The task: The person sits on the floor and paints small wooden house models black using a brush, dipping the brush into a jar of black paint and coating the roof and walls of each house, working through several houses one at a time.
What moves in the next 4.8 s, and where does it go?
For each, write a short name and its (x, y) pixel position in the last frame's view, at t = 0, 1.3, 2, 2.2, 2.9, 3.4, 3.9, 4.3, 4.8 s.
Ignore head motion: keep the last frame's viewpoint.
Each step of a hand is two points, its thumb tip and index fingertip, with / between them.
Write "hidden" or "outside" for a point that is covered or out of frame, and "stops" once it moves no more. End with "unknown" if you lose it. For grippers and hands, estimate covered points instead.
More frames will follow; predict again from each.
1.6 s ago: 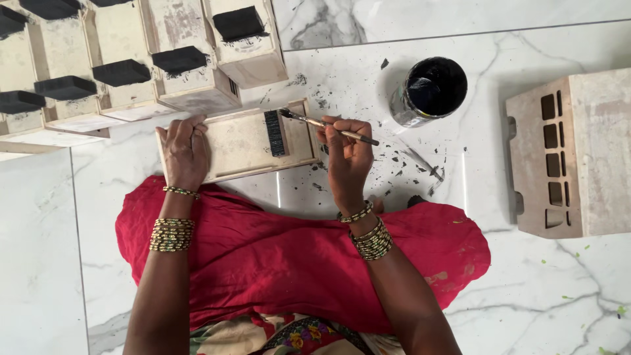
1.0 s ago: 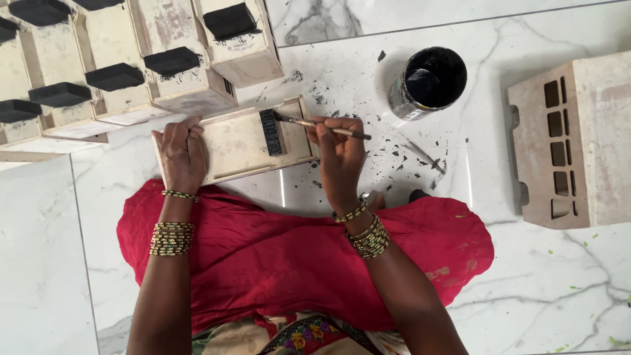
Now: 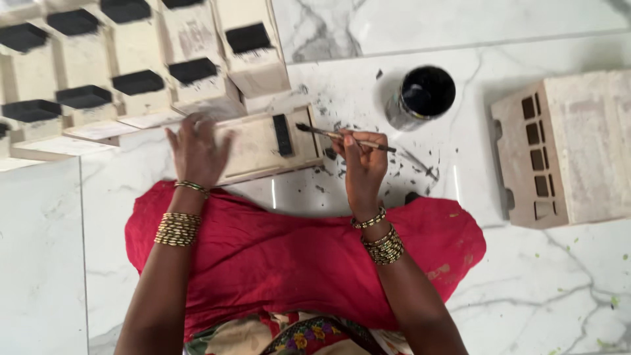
thin paintbrush: (346, 138) (316, 149) (309, 158) (313, 147) (303, 170) (309, 172) (305, 175) (308, 170) (313, 168)
wooden model with black block: (251, 145) (227, 161) (226, 158) stops
left hand: (233, 133)/(215, 116) (241, 197)/(218, 130) (240, 194)/(218, 128) stops
right hand: (349, 139)/(355, 135) (315, 149)/(320, 148) (308, 155)/(314, 154) (312, 148)/(319, 145) (299, 170)/(305, 169) (307, 171)/(314, 169) (306, 175)/(312, 172) (307, 169)/(314, 167) (314, 169)/(320, 167)

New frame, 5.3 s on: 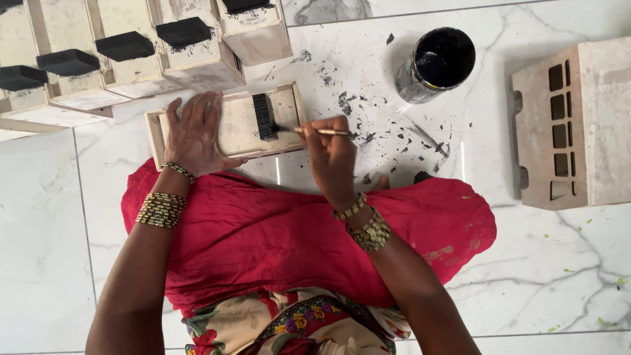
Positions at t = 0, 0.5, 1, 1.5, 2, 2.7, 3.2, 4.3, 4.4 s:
thin paintbrush: (314, 131) (317, 135) (315, 102) (314, 113) (315, 108) (323, 125) (316, 137) (359, 138) (360, 140)
wooden model with black block: (226, 126) (226, 126) (225, 126) (226, 125) (227, 126) (227, 125) (226, 124) (244, 116) (247, 115)
left hand: (243, 165)/(217, 95) (243, 165)/(217, 94) (242, 164)/(216, 94) (242, 165)/(216, 94) (242, 163)/(217, 93) (242, 163)/(217, 92) (243, 163)/(218, 93) (265, 148)/(236, 78) (267, 149)/(237, 79)
right hand: (310, 127)/(317, 127) (317, 129)/(323, 128) (314, 102)/(320, 100) (309, 110)/(315, 110) (314, 108)/(321, 106) (322, 128)/(328, 125) (313, 133)/(319, 132) (378, 144)/(375, 141) (379, 147)/(376, 145)

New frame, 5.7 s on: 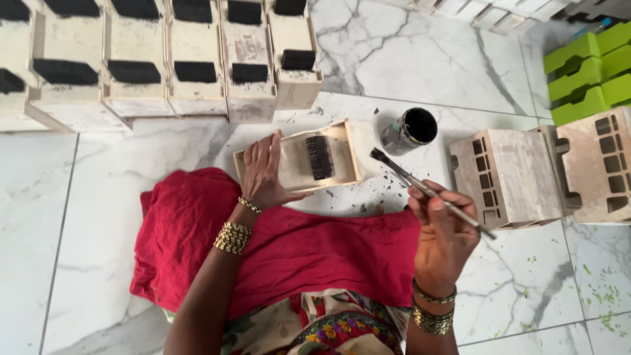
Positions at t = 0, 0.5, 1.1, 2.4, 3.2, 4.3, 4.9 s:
thin paintbrush: (429, 192) (378, 175) (366, 172) (373, 190) (368, 174) (362, 193) (363, 205)
right hand: (439, 202)/(443, 196) (374, 179)/(377, 174) (359, 174)/(361, 172) (367, 190)/(376, 189) (358, 169)/(368, 170) (354, 187)/(361, 190) (353, 198)/(361, 198)

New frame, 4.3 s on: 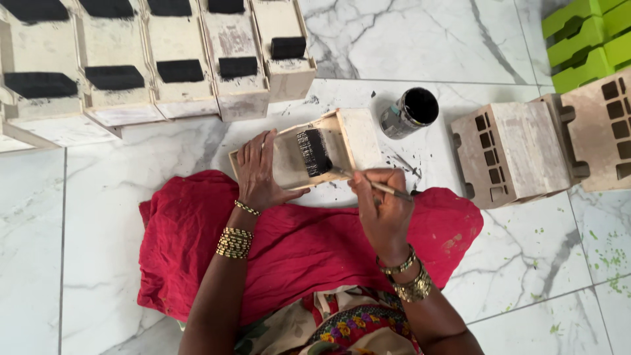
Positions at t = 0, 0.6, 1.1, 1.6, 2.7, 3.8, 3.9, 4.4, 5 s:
thin paintbrush: (369, 182) (371, 196) (375, 175) (369, 185) (378, 187) (377, 185) (378, 169) (377, 181) (441, 175)
right hand: (360, 177)/(368, 179) (361, 189)/(369, 189) (366, 168)/(371, 168) (357, 176)/(365, 180) (368, 180)/(377, 184) (370, 177)/(377, 180) (368, 161)/(376, 164) (368, 171)/(374, 175) (436, 168)/(441, 171)

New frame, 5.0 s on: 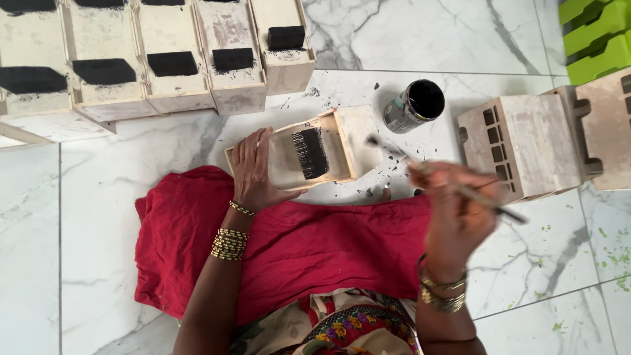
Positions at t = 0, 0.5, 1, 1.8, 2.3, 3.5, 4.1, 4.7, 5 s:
thin paintbrush: (444, 179) (459, 105) (427, 109) (455, 123) (467, 159) (378, 177) (384, 163) (379, 159) (384, 187)
wooden model with black block: (301, 152) (307, 159) (313, 164) (309, 148) (304, 153) (305, 159) stops
right hand: (438, 172)/(444, 175) (459, 102)/(465, 105) (420, 107)/(426, 107) (464, 122)/(457, 122) (477, 156)/(477, 155) (367, 168)/(374, 163) (375, 158)/(384, 157) (371, 153)/(380, 155) (376, 177)/(383, 179)

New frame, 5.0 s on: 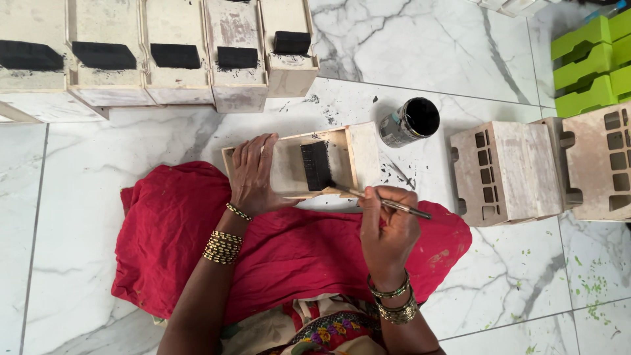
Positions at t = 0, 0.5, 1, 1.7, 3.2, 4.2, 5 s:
thin paintbrush: (379, 199) (383, 197) (374, 175) (371, 160) (382, 189) (375, 184) (376, 180)
right hand: (371, 188)/(378, 191) (375, 190)/(380, 193) (365, 166)/(373, 171) (360, 151)/(370, 156) (370, 176)/(380, 182) (365, 179)/(369, 180) (363, 169)/(369, 170)

